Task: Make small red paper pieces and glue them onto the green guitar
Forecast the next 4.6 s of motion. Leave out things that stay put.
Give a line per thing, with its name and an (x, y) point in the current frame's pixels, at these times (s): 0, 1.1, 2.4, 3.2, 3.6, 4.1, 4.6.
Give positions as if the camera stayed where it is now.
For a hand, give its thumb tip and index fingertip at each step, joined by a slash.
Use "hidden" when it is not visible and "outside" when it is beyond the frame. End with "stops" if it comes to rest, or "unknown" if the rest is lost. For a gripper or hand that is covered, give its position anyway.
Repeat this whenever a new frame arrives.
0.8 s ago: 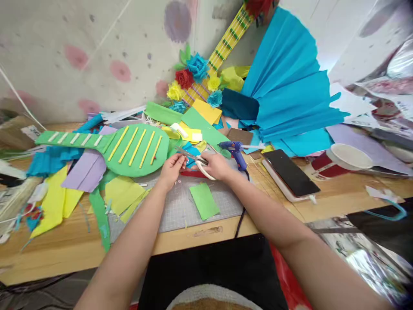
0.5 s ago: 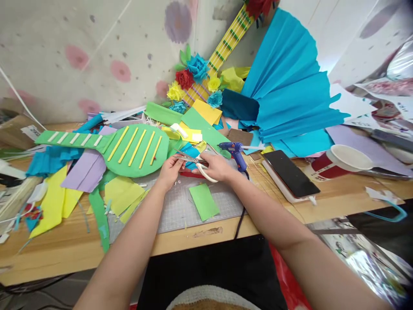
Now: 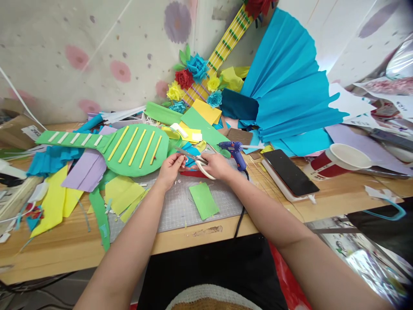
white-handled scissors: (199, 162) hidden (219, 154) stops
red paper strip: (192, 173) (200, 165) (199, 167) (204, 174) (209, 178) (203, 169) (198, 168)
left hand: (186, 156)/(186, 159) (173, 149)/(175, 154) (192, 158)/(190, 158) (190, 157)/(189, 156) (197, 160)/(196, 160) (195, 159)/(193, 159) (186, 156)/(178, 153)
right hand: (193, 165)/(202, 166) (197, 166)/(194, 158) (194, 168)/(194, 156) (193, 165)/(193, 158) (197, 163)/(194, 152) (197, 163)/(194, 153) (198, 161)/(197, 155)

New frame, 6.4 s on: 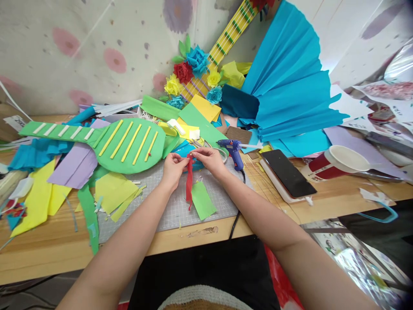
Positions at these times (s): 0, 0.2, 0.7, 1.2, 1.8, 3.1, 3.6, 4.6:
red paper strip: (189, 183) (189, 183) (188, 183) (188, 182) (188, 183) (195, 182) (199, 176) (194, 159)
left hand: (192, 157)/(180, 157) (191, 158)/(180, 157) (190, 155)/(180, 156) (190, 156)/(179, 156) (190, 155)/(182, 154) (191, 162)/(194, 160) (185, 155)/(186, 156) (183, 155)/(180, 150)
right hand: (191, 153)/(191, 154) (190, 156)/(190, 154) (191, 157)/(193, 154) (191, 158)/(195, 151) (193, 160)/(190, 154) (192, 161)/(194, 152) (189, 161)/(193, 150) (199, 158)/(199, 150)

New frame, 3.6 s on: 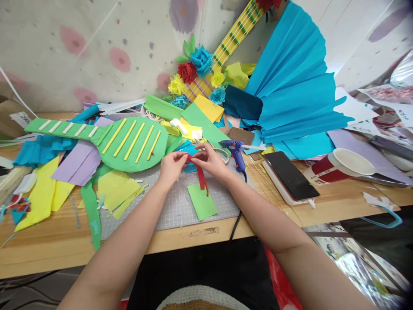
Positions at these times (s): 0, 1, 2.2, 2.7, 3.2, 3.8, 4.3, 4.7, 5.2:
red paper strip: (201, 176) (197, 158) (191, 154) (188, 154) (187, 156) (187, 156) (188, 157) (191, 153) (192, 152)
blue hot glue gun: (236, 150) (236, 150) (244, 136) (215, 148) (212, 151) (213, 152) (214, 151) (247, 133) (238, 146)
left hand: (188, 155)/(188, 155) (185, 154)/(183, 149) (182, 154)/(179, 151) (181, 154)/(180, 150) (184, 156)/(183, 151) stops
right hand: (192, 160)/(196, 150) (202, 157)/(201, 149) (234, 139)/(234, 141) (207, 152)/(212, 161) (204, 157)/(214, 165) (205, 158)/(215, 164) (205, 155)/(216, 164) (233, 136)/(236, 141) (229, 154)/(235, 152)

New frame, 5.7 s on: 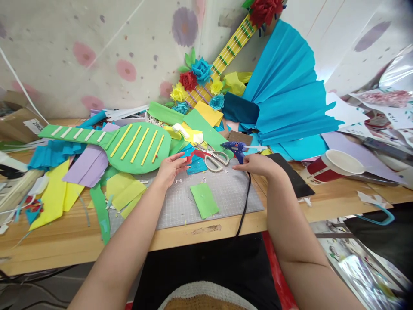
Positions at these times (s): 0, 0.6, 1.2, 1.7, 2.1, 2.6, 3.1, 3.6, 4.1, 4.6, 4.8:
red paper strip: (194, 154) (195, 155) (196, 160) (199, 161) (198, 161) (195, 161) (193, 159) (195, 163) (187, 181) (189, 185) (189, 186)
blue hot glue gun: (237, 150) (238, 150) (238, 150) (238, 150) (238, 150) (238, 150) (238, 150) (238, 150) (238, 150) (240, 141) (224, 153)
left hand: (187, 158)/(186, 153) (189, 160)/(187, 154) (194, 163)/(189, 155) (194, 163)/(189, 156) (191, 158)/(190, 157) (192, 159)/(191, 157) (193, 161)/(188, 154) (175, 154)/(174, 150) (187, 161)/(184, 157) (190, 163)/(186, 158) (191, 163)/(185, 158)
right hand: (233, 168)/(249, 169) (212, 170)/(228, 167) (194, 158)/(190, 156) (193, 161)/(191, 160) (193, 160)/(193, 157) (193, 161)/(194, 157) (193, 157)/(196, 155) (203, 167)/(203, 166) (237, 161)/(247, 162) (235, 146)/(232, 149) (220, 157)/(221, 164)

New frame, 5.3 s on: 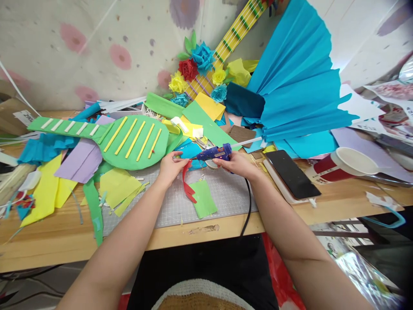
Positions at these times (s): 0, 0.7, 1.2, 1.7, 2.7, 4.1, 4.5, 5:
blue hot glue gun: (218, 154) (218, 154) (217, 155) (222, 151) (238, 145) stops
right hand: (212, 160)/(217, 165) (213, 160)/(216, 162) (210, 160)/(215, 163) (215, 156)/(221, 165) (232, 154)/(243, 150) (193, 161)/(193, 158) stops

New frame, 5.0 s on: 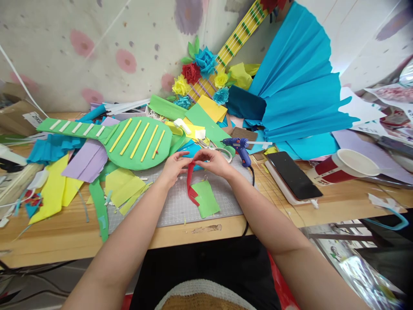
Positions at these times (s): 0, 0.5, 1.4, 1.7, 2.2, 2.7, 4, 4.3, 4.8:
right hand: (195, 164)/(194, 161) (203, 154)/(201, 158) (193, 160)/(200, 157) (194, 160)/(199, 158) (194, 160)/(198, 158) (195, 160)/(198, 157) (194, 161)/(199, 158) (196, 159)/(201, 157) (196, 160)/(203, 154)

